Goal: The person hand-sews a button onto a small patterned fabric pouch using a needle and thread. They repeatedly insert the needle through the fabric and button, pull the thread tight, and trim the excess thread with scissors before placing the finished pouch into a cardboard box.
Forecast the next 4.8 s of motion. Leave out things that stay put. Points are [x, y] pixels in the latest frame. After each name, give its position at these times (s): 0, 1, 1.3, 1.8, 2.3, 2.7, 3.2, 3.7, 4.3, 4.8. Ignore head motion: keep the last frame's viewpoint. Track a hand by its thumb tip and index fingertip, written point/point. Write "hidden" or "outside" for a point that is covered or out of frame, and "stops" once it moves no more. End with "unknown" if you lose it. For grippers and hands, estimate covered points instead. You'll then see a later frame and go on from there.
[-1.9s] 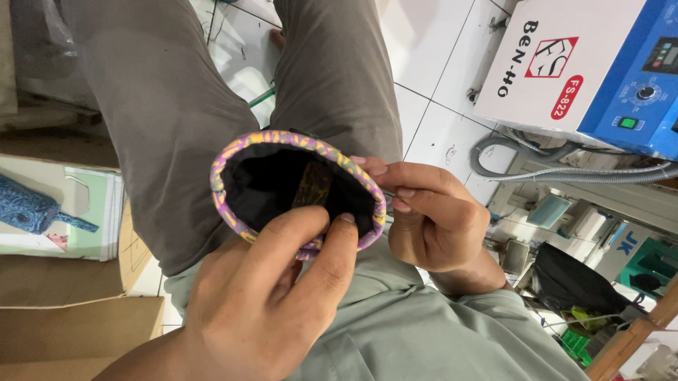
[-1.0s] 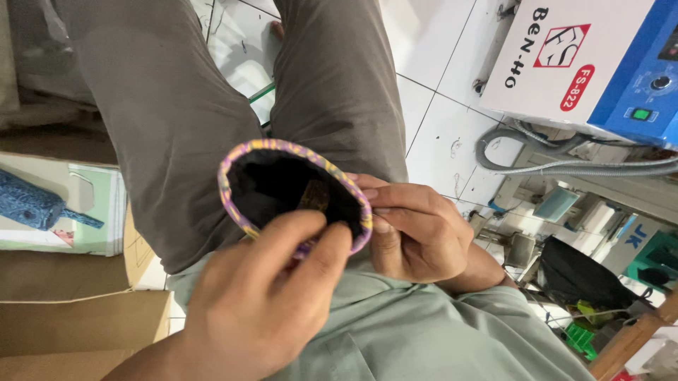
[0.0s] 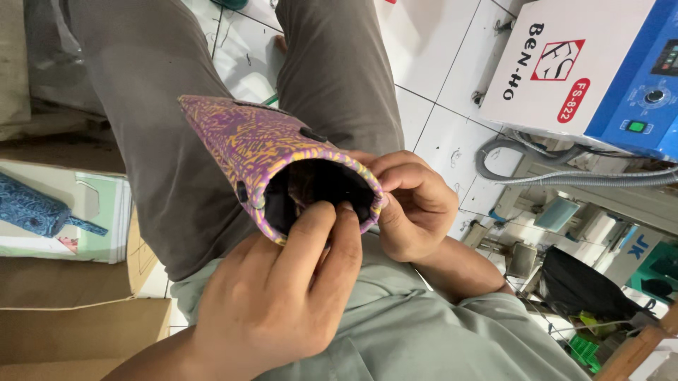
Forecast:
purple and yellow patterned fabric pouch: [281, 164] [284, 128] [300, 139] [299, 125] [330, 165] [343, 167] [325, 191] [316, 203] [309, 202] [308, 194]
sewing needle with black thread: hidden hidden [469, 111] [581, 86] [577, 56] [496, 114] [370, 206] [355, 222] [341, 215] [334, 207]
left hand: [342, 241]/[343, 207] [330, 209]/[330, 210] [323, 208]/[333, 193] [304, 162]/[298, 152] [348, 191]/[336, 167] [358, 210]/[350, 183] [326, 229]/[324, 237] [313, 242]/[312, 249] [309, 233]/[304, 249] [306, 217]/[300, 225]
right hand: [378, 201]/[376, 185] [352, 154]/[350, 149] [513, 69]/[482, 66] outside/[630, 87] [658, 22]/[613, 74] [395, 130]/[387, 128] [385, 192]/[388, 186] [384, 196]/[369, 199] [367, 205]/[358, 199] [361, 204]/[358, 192]

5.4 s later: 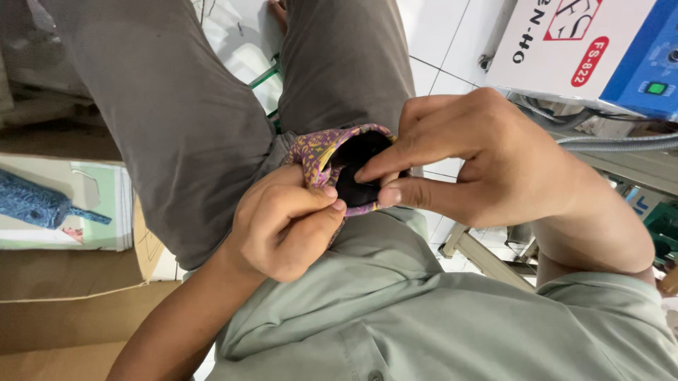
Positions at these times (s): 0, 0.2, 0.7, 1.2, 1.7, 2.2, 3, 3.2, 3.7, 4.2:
purple and yellow patterned fabric pouch: [337, 169] [339, 161] [349, 160] [341, 158] [337, 161] [338, 160] [338, 157] [339, 156] [337, 155] [339, 148]
sewing needle with black thread: [416, 147] [451, 123] [565, 44] [461, 117] [390, 167] [384, 171] [397, 159] [393, 147] [392, 160] [382, 152]
left hand: [341, 197]/[331, 207] [348, 191]/[341, 198] [341, 181]/[336, 189] [329, 181]/[324, 192] [331, 181]/[320, 197] [334, 180]/[326, 189] [333, 177]/[324, 186] [334, 179]/[325, 186] [334, 178]/[328, 184] [358, 188]/[344, 178]
right hand: [385, 197]/[370, 174] [379, 182]/[377, 170] [592, 16]/[549, 35] unknown

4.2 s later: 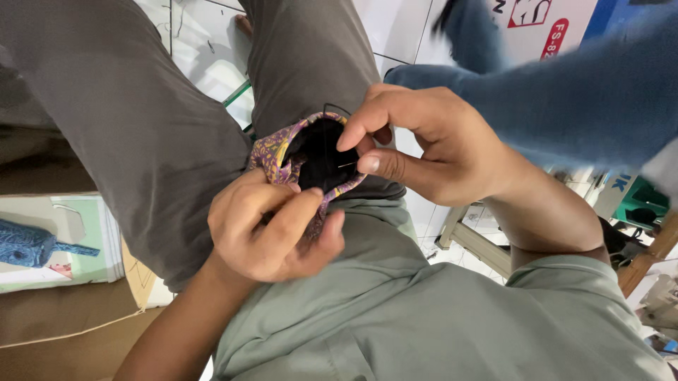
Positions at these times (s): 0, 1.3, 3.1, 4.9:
purple and yellow patterned fabric pouch: [307, 164] [312, 157] [307, 176] [126, 194]
sewing needle with black thread: [346, 165] [343, 167] hidden [65, 166]
left hand: [331, 201]/[314, 193] [331, 173]/[328, 171] [303, 188]/[310, 189] [144, 221]/[98, 178]

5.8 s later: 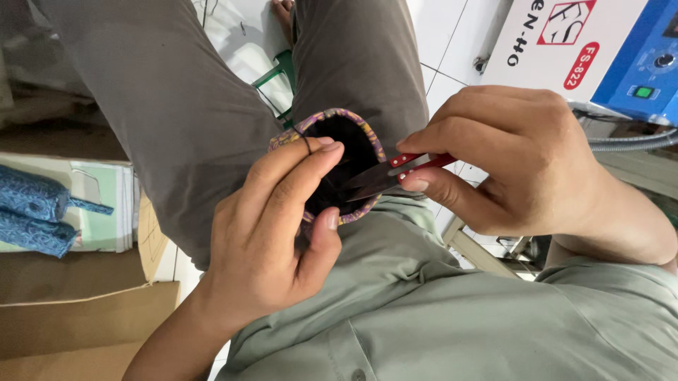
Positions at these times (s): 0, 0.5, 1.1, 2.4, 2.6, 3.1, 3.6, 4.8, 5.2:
purple and yellow patterned fabric pouch: [334, 164] [337, 167] [338, 158] [287, 110] [278, 96] [284, 99] [291, 108] outside [272, 219]
sewing needle with black thread: [304, 140] [309, 144] [299, 127] hidden hidden hidden hidden hidden hidden
red-handled thread snips: [394, 171] [390, 173] [400, 157] [455, 26] [438, 47] [426, 43] [374, 43] outside [136, 98]
left hand: [330, 209]/[328, 149] [331, 207]/[330, 149] [325, 201]/[320, 138] [296, 161]/[280, 87] [288, 151]/[270, 76] [294, 145]/[272, 76] [213, 111]/[236, 67] [115, 99]/[109, 64] [164, 88]/[145, 59]
right hand: [405, 187]/[415, 146] [403, 179]/[409, 152] [419, 170]/[416, 126] [392, 89]/[386, 23] [365, 74]/[358, 26] [360, 60]/[351, 21] [326, 69]/[305, 57] outside [180, 258]/[180, 234]

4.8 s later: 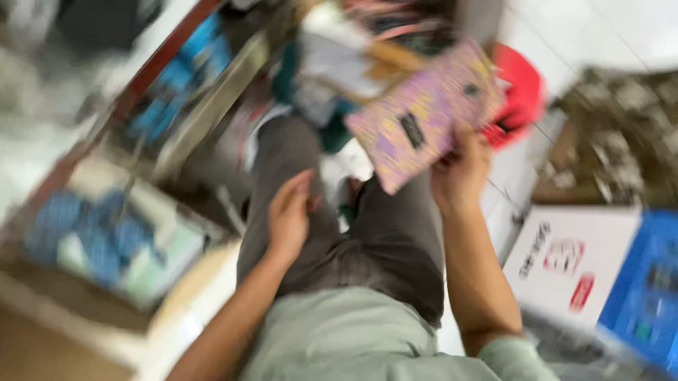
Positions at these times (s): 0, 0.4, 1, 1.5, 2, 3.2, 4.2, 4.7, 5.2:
purple and yellow patterned fabric pouch: [426, 114] [302, 317] [122, 258] [166, 252] stops
sewing needle with black thread: hidden hidden hidden hidden hidden [293, 154] [386, 174] [433, 184] [434, 184]
red-handled thread snips: [494, 133] [351, 177] [164, 234] [396, 187] [369, 168] hidden hidden hidden hidden
left hand: [305, 183]/[311, 171] [325, 190]/[324, 177] [306, 200]/[304, 184] [301, 191]/[309, 187] [292, 180]/[297, 176] [267, 171]/[283, 149] [387, 167]/[393, 168] [419, 189]/[422, 192] [426, 190]/[430, 192]
right hand: [457, 129]/[454, 128] [271, 275]/[270, 267] [158, 261]/[191, 248] [381, 181]/[374, 189] [373, 174]/[373, 166] [320, 133]/[324, 114] [428, 169]/[431, 171] [437, 196]/[448, 196] [438, 201]/[446, 195]

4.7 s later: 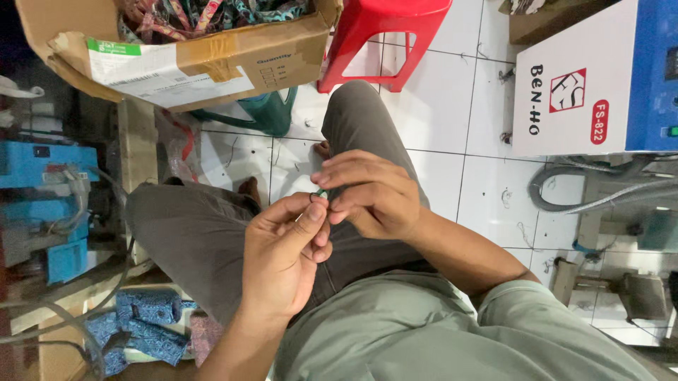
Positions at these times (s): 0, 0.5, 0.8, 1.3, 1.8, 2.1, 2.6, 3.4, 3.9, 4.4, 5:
sewing needle with black thread: [320, 195] [319, 200] [324, 230] [330, 239] [334, 231] [336, 226] [329, 223] [326, 223] [325, 216] [316, 222] [322, 226]
left hand: [312, 209]/[319, 205] [314, 215]/[322, 210] [330, 245]/[329, 235] [332, 248]/[322, 238] [348, 246]/[335, 240] [334, 240]/[297, 223] [324, 228]/[318, 222] [321, 228]/[313, 222] [324, 227]/[296, 224] [327, 232]/[306, 248] [330, 238]/[302, 261]
right hand: [330, 213]/[342, 200] [335, 216]/[338, 205] [341, 224]/[350, 226] [341, 237]/[341, 226] [350, 222]/[352, 221] [345, 216]/[349, 211] [336, 220]/[332, 218] [337, 225]/[331, 202] [337, 217]/[339, 205] [328, 221]/[331, 214] [334, 226]/[340, 221]

